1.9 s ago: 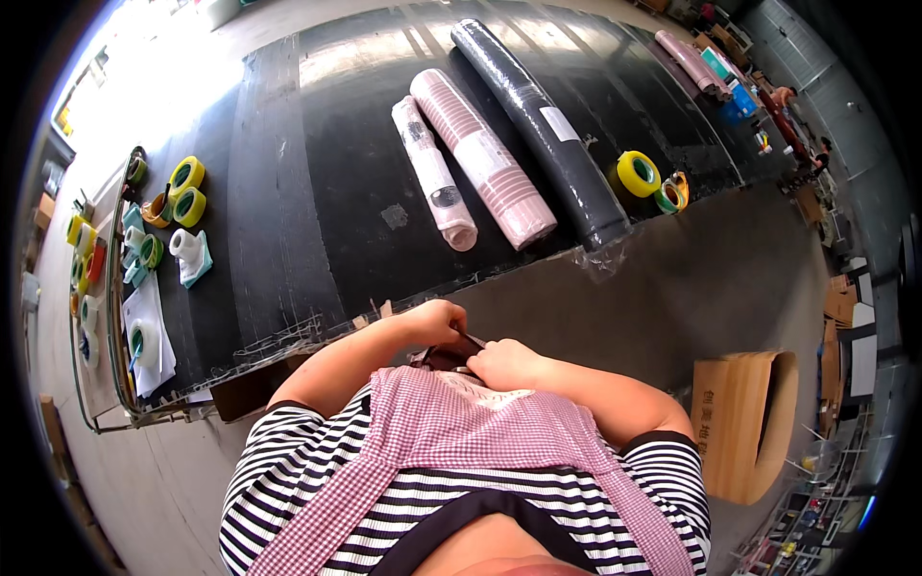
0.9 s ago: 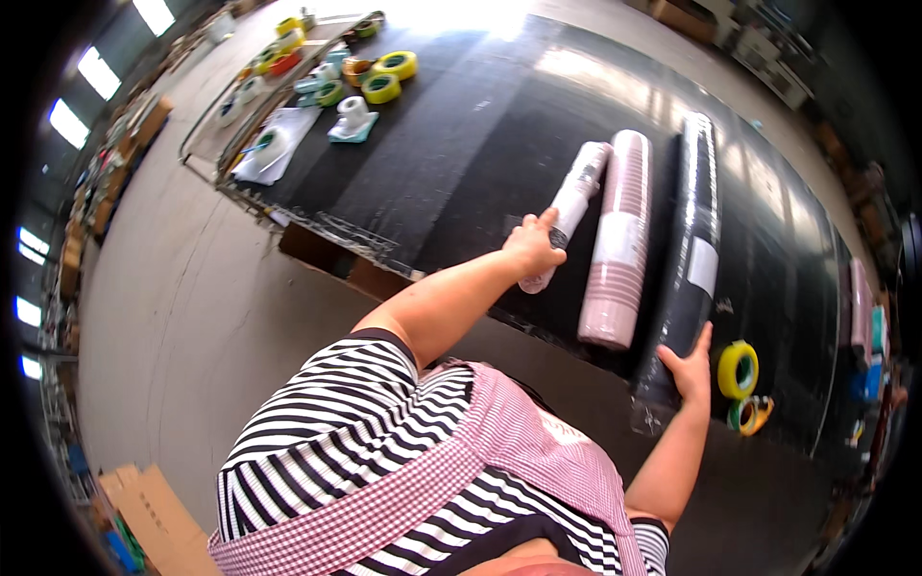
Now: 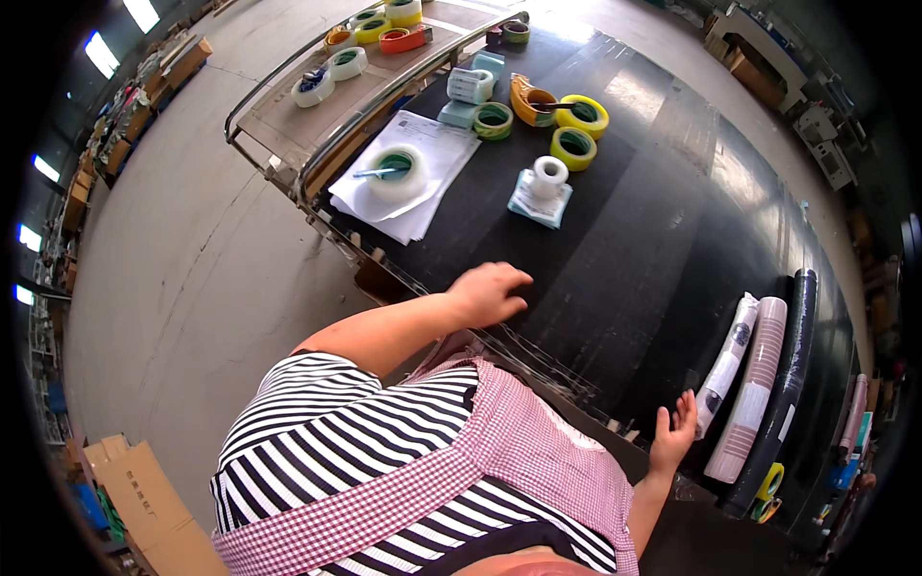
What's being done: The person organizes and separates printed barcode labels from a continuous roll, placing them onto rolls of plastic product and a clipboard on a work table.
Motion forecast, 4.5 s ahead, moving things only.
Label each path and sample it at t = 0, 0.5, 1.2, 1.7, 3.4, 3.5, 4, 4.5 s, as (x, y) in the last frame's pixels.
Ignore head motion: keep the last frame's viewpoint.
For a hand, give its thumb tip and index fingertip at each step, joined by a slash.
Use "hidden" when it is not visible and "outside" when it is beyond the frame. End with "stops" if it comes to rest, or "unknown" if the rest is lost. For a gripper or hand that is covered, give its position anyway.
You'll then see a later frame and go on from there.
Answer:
small white film roll: (547, 177) (547, 177) (547, 177) (543, 178) (626, 231) (626, 231) (626, 231) (617, 220)
folded white barcode labels: hidden hidden hidden hidden (583, 251) (584, 253) (576, 239) (575, 224)
left hand: (520, 305)/(526, 281) (418, 244)/(421, 225) (405, 252)/(412, 233) (522, 200)/(524, 167) (520, 200)/(530, 185) (533, 210)/(541, 203) (549, 259)/(569, 231) (546, 258)/(566, 234)
right hand: (664, 410)/(689, 392) (593, 299)/(611, 265) (570, 239)/(587, 215) (542, 194)/(553, 157) (600, 261)/(607, 259) (603, 262)/(610, 260) (600, 257)/(608, 260) (605, 229)/(632, 202)

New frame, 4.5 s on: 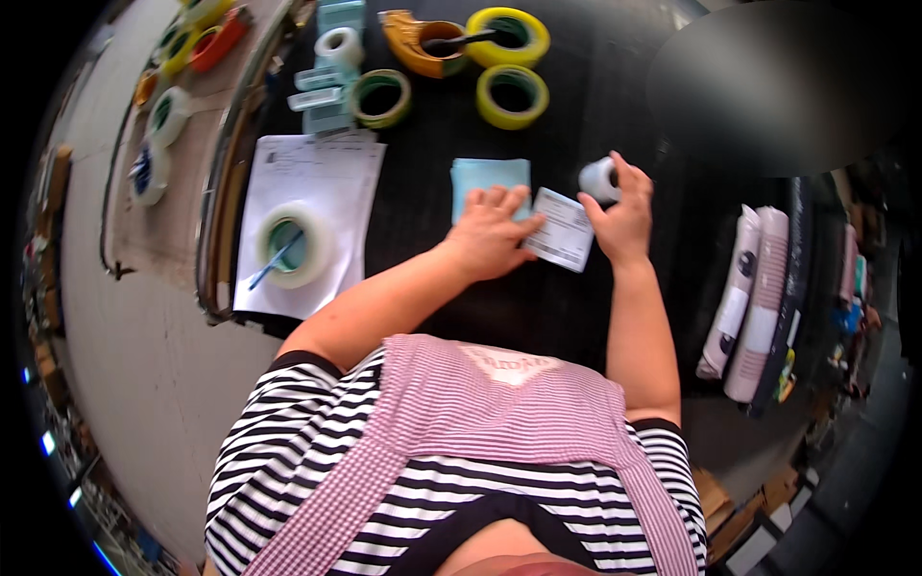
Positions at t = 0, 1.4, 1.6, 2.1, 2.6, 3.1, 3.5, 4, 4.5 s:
small white film roll: (601, 180) (588, 221) stops
stack of blue-backed labels: (490, 187) (484, 205) (483, 207) (475, 237) stops
strip of barcode labels: hidden (472, 174) (434, 160) (444, 181) (444, 187) (442, 168) (450, 166) (440, 171) (440, 162)
yellow tape roll: (511, 95) (511, 95) (511, 95) (511, 95) (511, 95) (511, 95) (511, 95) (511, 137) (516, 170)
left hand: (527, 256)/(543, 219) (445, 213)/(441, 175) (431, 197)/(428, 178) (414, 194)/(416, 185) (433, 201)/(434, 190) (432, 179)/(434, 168) (436, 174)/(444, 160) (432, 176)/(448, 163) (432, 176)/(435, 161)
right hand: (590, 198)/(620, 158) (505, 206)/(522, 166) (501, 205)/(521, 160) (503, 206)/(531, 160) (514, 201)/(521, 181) (561, 225)/(587, 177) (561, 177)/(568, 144) (536, 172)/(535, 172) (515, 216)/(518, 191)

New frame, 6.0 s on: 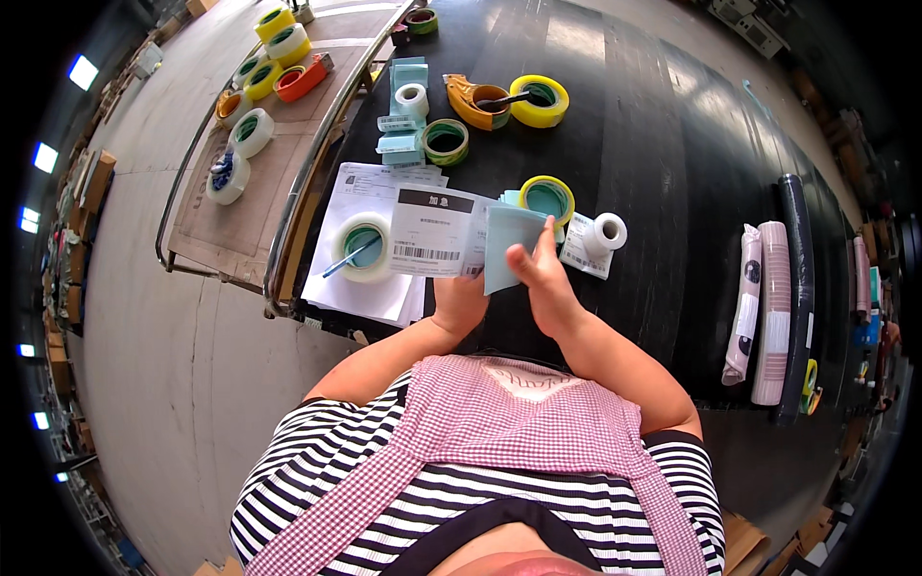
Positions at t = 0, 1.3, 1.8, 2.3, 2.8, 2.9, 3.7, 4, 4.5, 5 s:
strip of barcode labels: (468, 238) (457, 227) (450, 233) (453, 251) (478, 267) (473, 267) (470, 236) (480, 237) (498, 241) (506, 269)
white shipping label with QR code: hidden (555, 255) (549, 264) (579, 263) (533, 257) (528, 251) (579, 214) (582, 231) (569, 258) (546, 263)
white shipping label with QR code: hidden hidden hidden hidden hidden hidden (545, 247) (543, 252) (534, 284) (514, 289)
left hand: (497, 261)/(498, 243) (465, 267)/(468, 256) (462, 258)/(462, 247) (466, 259)/(467, 249) (502, 287)/(505, 269) (500, 285)/(504, 269) (492, 275)/(496, 273) (486, 266)/(493, 265) (482, 259)/(493, 256) (477, 291)/(474, 283)
right hand: (515, 248)/(539, 222) (569, 269)/(566, 246) (563, 277)/(562, 256) (587, 276)/(585, 265) (541, 271)/(535, 254) (539, 263)/(535, 252) (590, 232)/(587, 219) (591, 250)/(589, 232) (579, 264)/(574, 245) (558, 272)/(553, 259)

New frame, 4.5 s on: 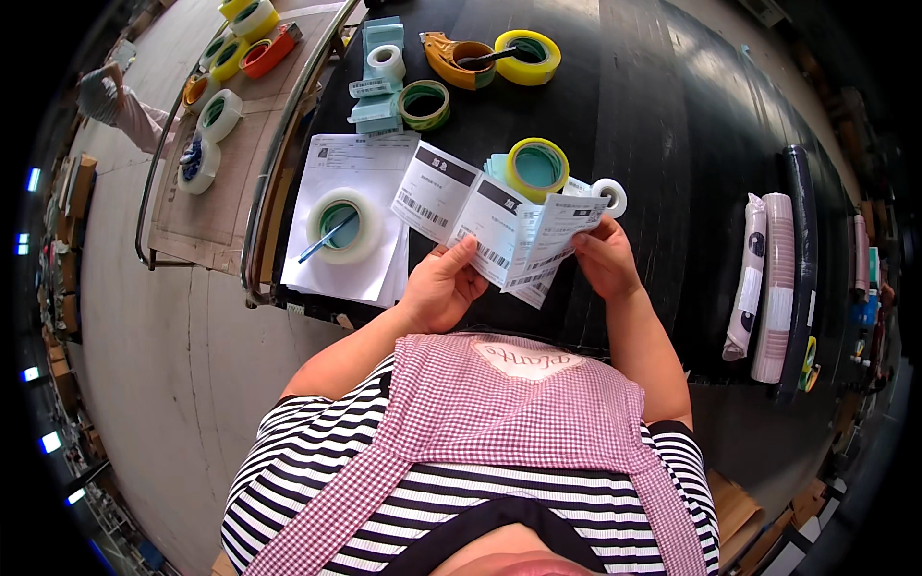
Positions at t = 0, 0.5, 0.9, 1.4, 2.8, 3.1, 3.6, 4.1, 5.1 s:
strip of barcode labels: (483, 225) (493, 258) (493, 258) (493, 258) (493, 258) (493, 258) (493, 258) (493, 258) (484, 260)
white shipping label with QR code: (565, 230) (539, 234) (534, 260) (529, 267) (534, 269) (537, 252) (547, 234) (556, 244) (507, 250)
white shipping label with QR code: (527, 259) (505, 263) (487, 253) (447, 183) (489, 232) (485, 253) (467, 254) stops
left hand: (468, 234)/(481, 229) (465, 266)/(462, 257) (473, 252)/(476, 241) (430, 191)/(431, 164) (463, 232)/(480, 203) (468, 245)/(481, 230) (464, 249)/(459, 233) (466, 242)/(471, 217) (483, 242)/(480, 224)
right hand: (576, 238)/(570, 216) (553, 244)/(547, 230) (550, 262)/(541, 249) (554, 272)/(544, 261) (555, 269)/(543, 260) (559, 250)/(551, 242) (568, 228)/(565, 226) (578, 241)/(577, 238) (523, 250)/(536, 241)

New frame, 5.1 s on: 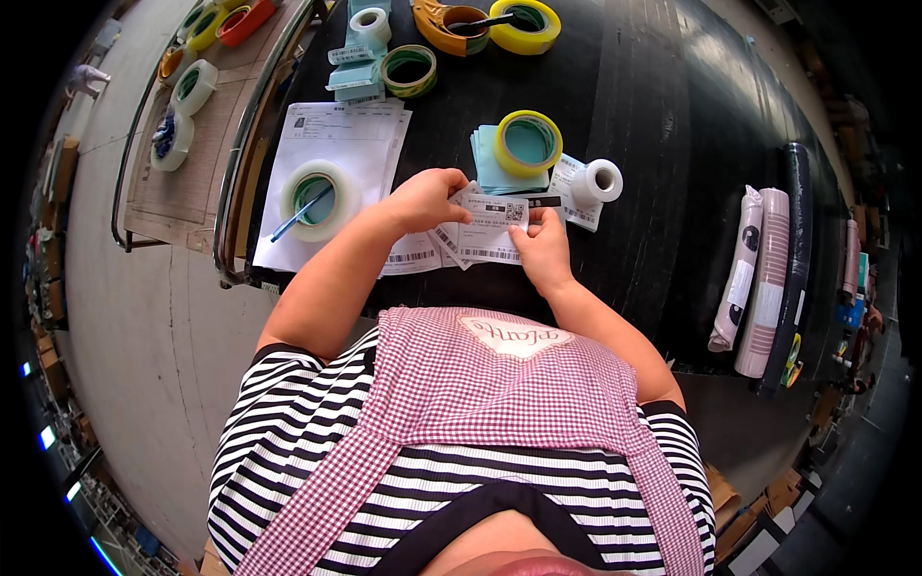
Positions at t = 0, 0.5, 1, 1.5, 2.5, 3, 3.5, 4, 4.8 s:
strip of barcode labels: (468, 242) (472, 241) (468, 239) (442, 224) (387, 159) (365, 165) (372, 184) stops
white shipping label with QR code: (493, 229) (532, 226) (507, 224) (481, 208) (396, 139) (372, 147) (372, 172) stops
white shipping label with QR code: (452, 235) (462, 224) (466, 225) (441, 208) (405, 154) (388, 166) (369, 187) hidden hidden
blue pen: (301, 213) (301, 213) (301, 213) (301, 213) (308, 208) (312, 205) (319, 198) (298, 219) (298, 219)
left hand: (468, 217)/(465, 198) (457, 225)/(458, 201) (461, 222)/(464, 200) (444, 207)/(447, 186) (345, 204)/(328, 172) (345, 244)/(327, 231) (349, 242)/(335, 214) outside outside
right hand: (510, 227)/(523, 218) (551, 225)/(557, 218) (530, 221)/(524, 214) (538, 190)/(542, 165) (418, 137)/(422, 138) (397, 148)/(400, 148) (440, 176)/(443, 157) (564, 323)/(567, 311) (541, 304)/(540, 290)

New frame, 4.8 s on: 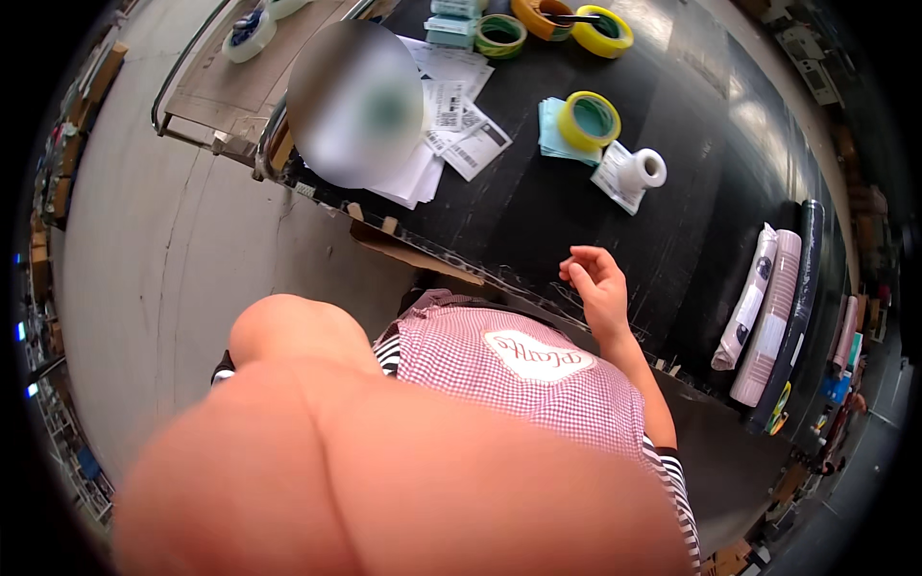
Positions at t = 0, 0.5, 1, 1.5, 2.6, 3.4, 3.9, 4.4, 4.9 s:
black plastic mailer bag: hidden hidden hidden hidden hidden hidden (772, 365) (774, 374) (775, 388)
left hand: outside (97, 137)/(84, 168) (270, 142)/(379, 236) (699, 491)/(696, 488) (731, 470)/(729, 467) (759, 399)/(757, 399) (769, 368)/(772, 361) (769, 372)/(770, 371) (776, 384)/(775, 381)
right hand: (572, 267)/(573, 255) (481, 166)/(483, 155) (549, 290)/(555, 280) (617, 462)/(619, 456) (634, 506)/(629, 506) (734, 459)/(731, 457) (730, 451)/(723, 448) stops

